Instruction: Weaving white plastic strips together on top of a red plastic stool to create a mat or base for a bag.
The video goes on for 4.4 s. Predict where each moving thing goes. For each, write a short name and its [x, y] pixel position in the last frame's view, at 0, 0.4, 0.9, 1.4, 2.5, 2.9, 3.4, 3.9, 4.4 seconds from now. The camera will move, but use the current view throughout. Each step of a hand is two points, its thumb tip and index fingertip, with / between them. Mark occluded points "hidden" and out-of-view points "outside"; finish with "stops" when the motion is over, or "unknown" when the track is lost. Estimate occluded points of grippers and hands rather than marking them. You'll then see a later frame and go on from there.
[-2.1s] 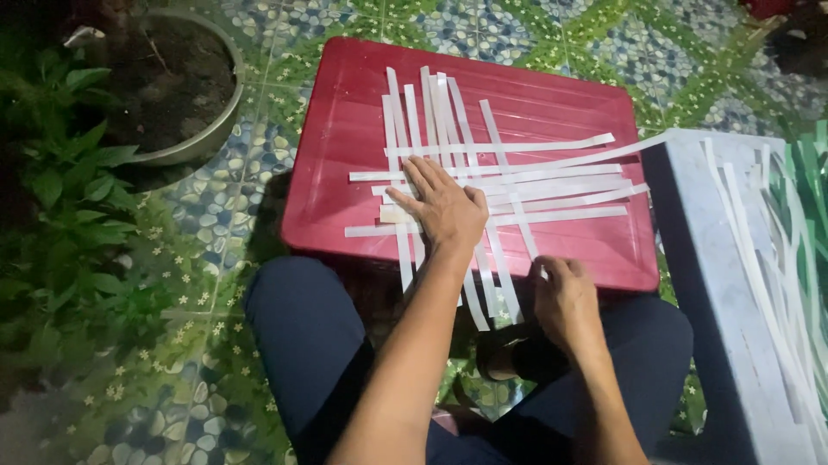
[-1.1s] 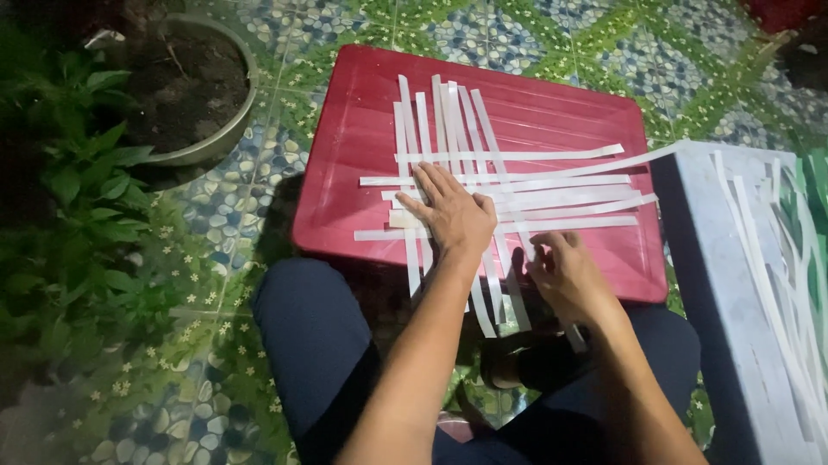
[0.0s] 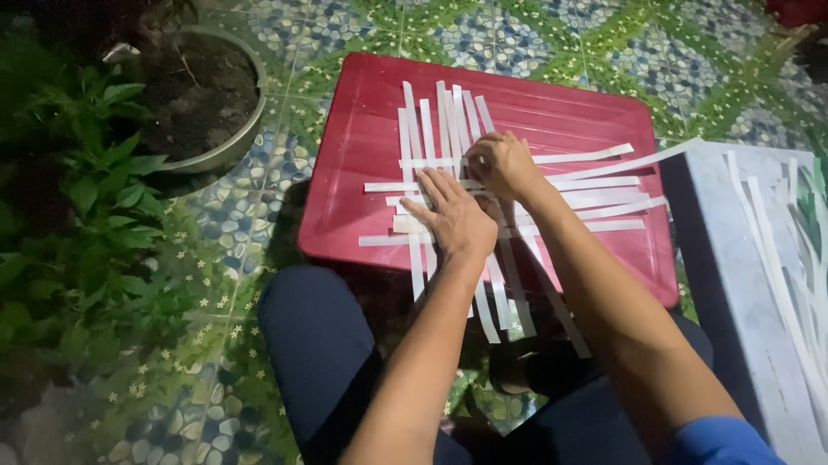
white plastic strip: [517, 160] [522, 176] [525, 180] [522, 181] [522, 179] stops
left hand: [473, 208]/[441, 174] [477, 209]/[450, 165] [490, 207]/[449, 169] [484, 216]/[448, 173] [477, 208]/[447, 173] [473, 207]/[449, 173] [483, 196]/[453, 164] [480, 198]/[467, 168] [479, 197]/[465, 168]
right hand: [471, 166]/[466, 163] [476, 179]/[468, 171] [476, 197]/[477, 165] [471, 200]/[475, 170] [475, 181]/[478, 174] [475, 176]/[478, 175] [521, 210]/[519, 182] [522, 243]/[526, 206] [515, 238]/[508, 208]

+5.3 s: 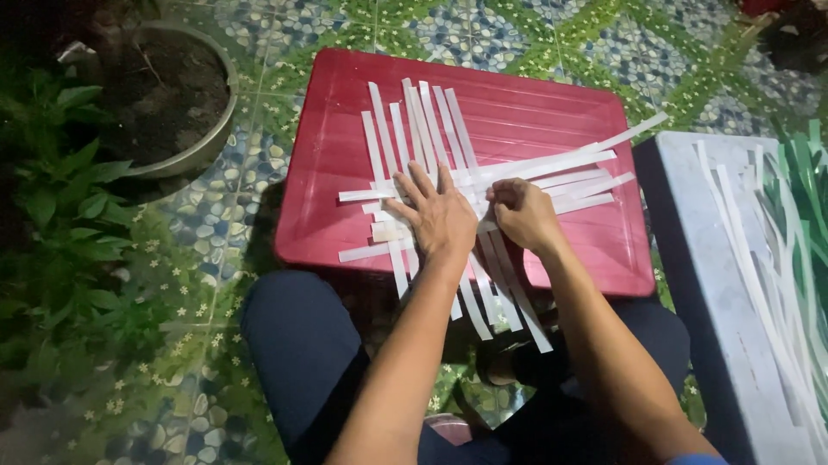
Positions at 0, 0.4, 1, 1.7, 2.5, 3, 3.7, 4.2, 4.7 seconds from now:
left hand: [455, 195]/[442, 166] [454, 196]/[441, 168] [457, 198]/[443, 168] [454, 196]/[442, 167] [455, 198]/[441, 168] [456, 198]/[439, 167] [470, 191]/[453, 159] [481, 189]/[458, 162] [489, 196]/[456, 164]
right hand: [494, 208]/[489, 187] [491, 214]/[488, 189] [498, 225]/[483, 197] [492, 243]/[475, 193] [481, 248]/[461, 180] [482, 250]/[461, 179] [502, 247]/[480, 172] [499, 246]/[474, 166] [498, 246]/[471, 166]

